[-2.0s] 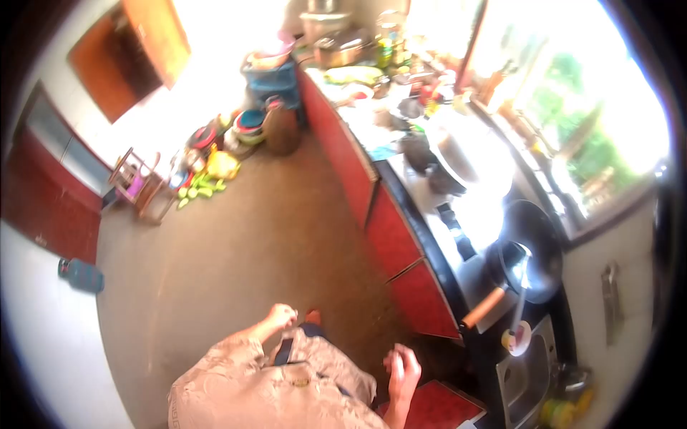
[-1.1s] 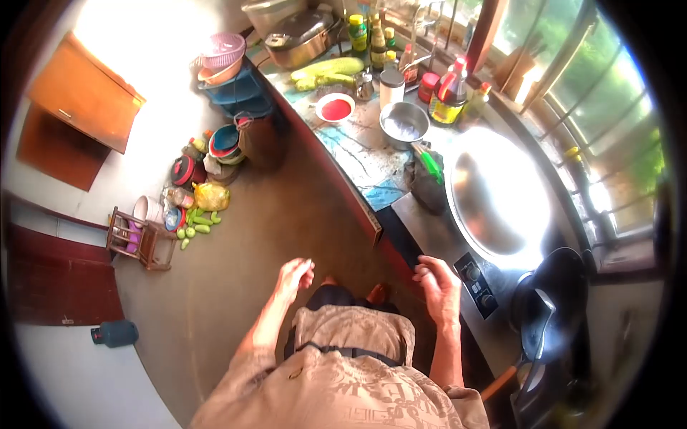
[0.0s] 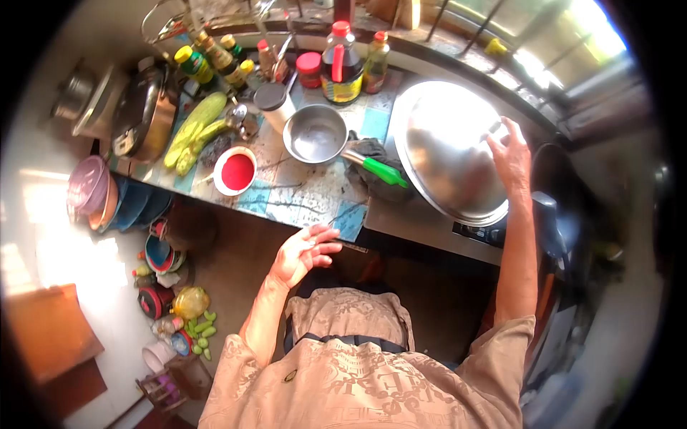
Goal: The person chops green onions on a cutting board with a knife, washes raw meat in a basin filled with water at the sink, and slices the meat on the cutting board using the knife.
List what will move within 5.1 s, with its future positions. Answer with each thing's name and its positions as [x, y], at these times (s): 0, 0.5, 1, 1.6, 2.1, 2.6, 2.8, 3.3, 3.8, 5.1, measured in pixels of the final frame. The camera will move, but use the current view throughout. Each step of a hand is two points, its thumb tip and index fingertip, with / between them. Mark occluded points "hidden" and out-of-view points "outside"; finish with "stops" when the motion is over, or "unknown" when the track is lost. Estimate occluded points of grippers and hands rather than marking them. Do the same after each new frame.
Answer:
orange plastic basin: [105, 204] [105, 204] [105, 204] [105, 204] [105, 204] [105, 204] [105, 204] [105, 204] [105, 204] [100, 221]
left hand: [312, 240]/[325, 226] [364, 225]/[376, 208] [322, 268]/[329, 265] [357, 275]/[361, 271] [289, 324]/[293, 328] [234, 378]/[236, 378] [224, 379]/[225, 378] [164, 324]/[166, 321] [96, 230]/[102, 235] [96, 243]/[98, 243]
right hand: [489, 136]/[506, 118] [490, 128]/[498, 111] [489, 126]/[492, 112] [455, 281]/[458, 264] [365, 320]/[362, 309] [218, 346]/[215, 338] [204, 341]/[203, 334] [133, 278]/[134, 273] [89, 190]/[104, 189] [96, 196]/[102, 193]

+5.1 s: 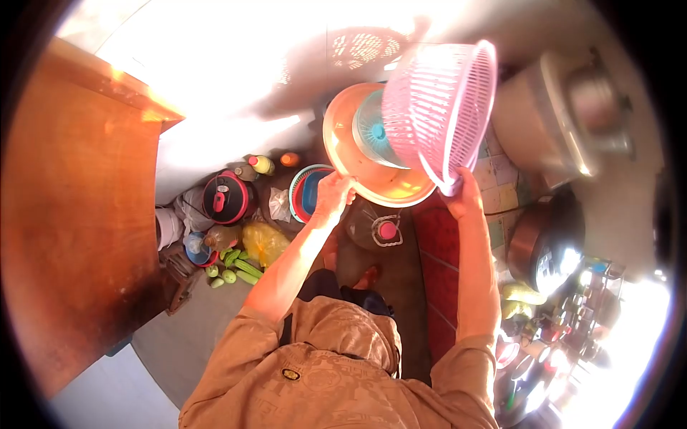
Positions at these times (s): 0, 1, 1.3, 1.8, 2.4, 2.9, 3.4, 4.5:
orange plastic basin: [381, 146] [394, 139] [390, 141] [385, 141] [386, 140] [389, 140] [388, 144] [354, 220]
nested pink and teal colanders: [435, 116] [435, 110] [444, 109] [429, 113] [443, 104] [447, 97] [467, 94] [442, 111]
left hand: [354, 177]/[356, 181] [381, 174]/[384, 178] [376, 175]/[379, 176] [370, 176]/[372, 178] [391, 178]/[389, 182] [391, 178]/[388, 182] [380, 180]/[381, 177] [308, 284]/[307, 287]
right hand: [456, 167]/[449, 160] [434, 154]/[430, 149] [441, 157]/[436, 150] [451, 160]/[445, 157] [446, 143]/[434, 151] [446, 146]/[439, 148] [460, 142]/[457, 139] [461, 206]/[441, 204]

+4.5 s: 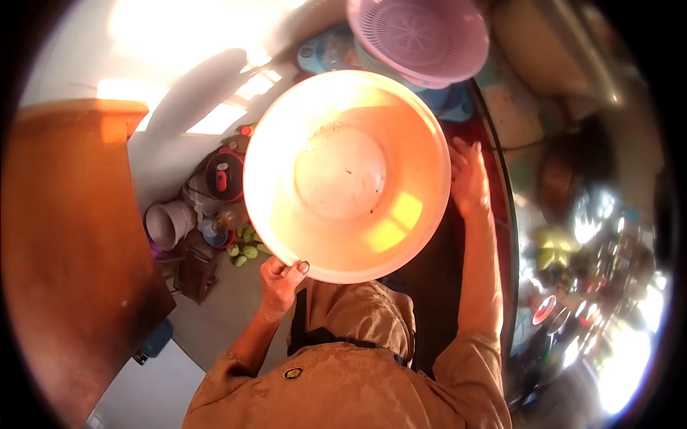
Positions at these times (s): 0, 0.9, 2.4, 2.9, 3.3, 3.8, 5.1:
orange plastic basin: [347, 176] [428, 392] [449, 427] [478, 426] [498, 412] [506, 407] [509, 402]
left hand: [302, 261]/[302, 265] [446, 385]/[443, 382] outside [494, 424]/[491, 418] [495, 418]/[496, 412] [504, 411]/[503, 407] [513, 411]/[516, 404]
right hand: [478, 142]/[454, 141] [404, 406]/[402, 402] outside outside [488, 426]/[488, 423] [524, 398]/[527, 397] [503, 411]/[506, 408]

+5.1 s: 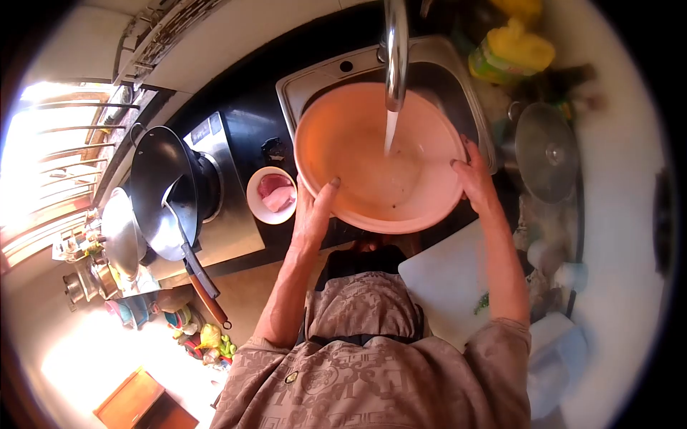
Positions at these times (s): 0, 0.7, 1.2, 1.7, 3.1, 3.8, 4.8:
orange plastic basin: [381, 159] [377, 172] [385, 135] [379, 131] stops
piece of raw meat: [275, 193] [275, 193] [275, 193] [275, 193] [275, 193] [271, 193] [290, 179]
left hand: [337, 180]/[322, 161] [314, 145]/[302, 127] [338, 170]/[332, 161] [339, 186]/[338, 177] [341, 248]/[347, 245] [272, 212]/[267, 198] [269, 214]/[267, 198]
right hand: [458, 156]/[463, 132] [453, 172]/[445, 172] [452, 153]/[459, 128] [468, 111]/[469, 84] [442, 285]/[438, 279] [276, 221]/[268, 205] [275, 209]/[267, 195]

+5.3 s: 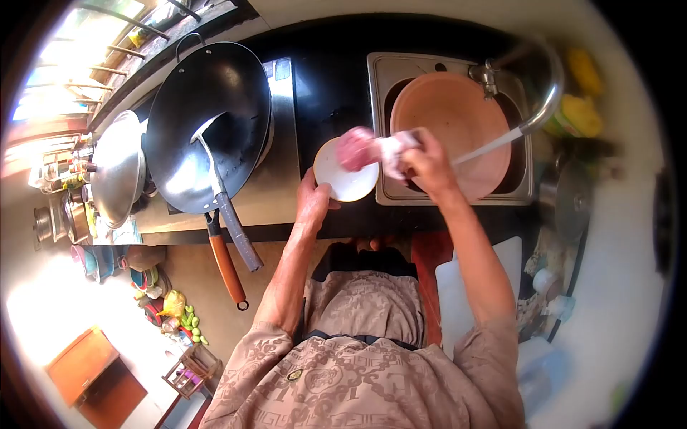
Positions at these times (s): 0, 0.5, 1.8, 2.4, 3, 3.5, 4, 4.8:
piece of raw meat: [376, 150] [446, 150] [435, 146] [432, 164] [433, 163] [428, 162] [430, 173] [426, 167]
small white bowl: [346, 169] [337, 150] stops
left hand: [327, 184]/[326, 165] [328, 185]/[325, 179] [444, 136]/[436, 128] [433, 136]/[432, 143] [448, 144]/[440, 143] [435, 136]/[434, 141] [436, 157]/[434, 145] [434, 134]/[424, 141]
right hand: [405, 151]/[399, 141] [455, 147]/[453, 149] [447, 148]/[447, 145] [446, 162]/[443, 168] [459, 147]/[459, 154] [458, 147]/[460, 150] [479, 107]/[477, 107] [446, 160]/[440, 160]

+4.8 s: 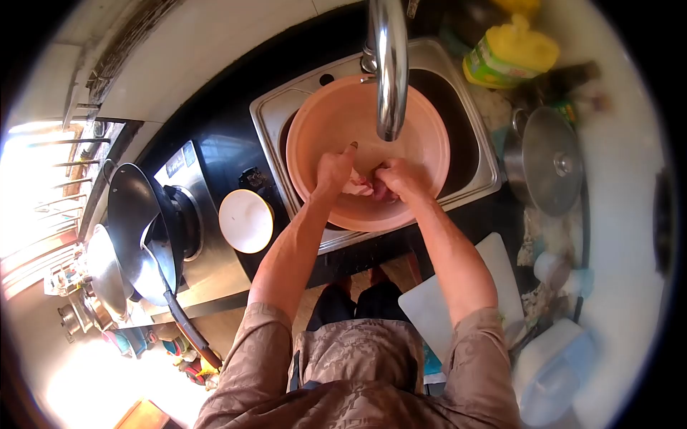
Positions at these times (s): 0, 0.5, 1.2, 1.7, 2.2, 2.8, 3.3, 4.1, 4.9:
piece of raw meat: [368, 187] [368, 169] [360, 169] [367, 176] [382, 180] [369, 167] [353, 178] [472, 288] [478, 288]
black-handled cleaver: hidden hidden [507, 341] [507, 341] [507, 341] [507, 341] [507, 341] [507, 341] [475, 320]
left hand: [355, 152]/[351, 162] [360, 176]/[363, 167] [352, 155]/[353, 156] [357, 164]/[356, 159] [375, 173]/[374, 151] [358, 156]/[353, 152] [344, 154]/[345, 152] [458, 284]/[458, 270] [456, 286]/[459, 278]
right hand: [373, 179]/[369, 180] [386, 163]/[385, 156] [375, 163]/[374, 159] [377, 150]/[370, 167] [386, 169]/[380, 170] [388, 154]/[388, 158] [371, 162]/[371, 157] [505, 338]/[519, 327] [463, 355]/[478, 339]

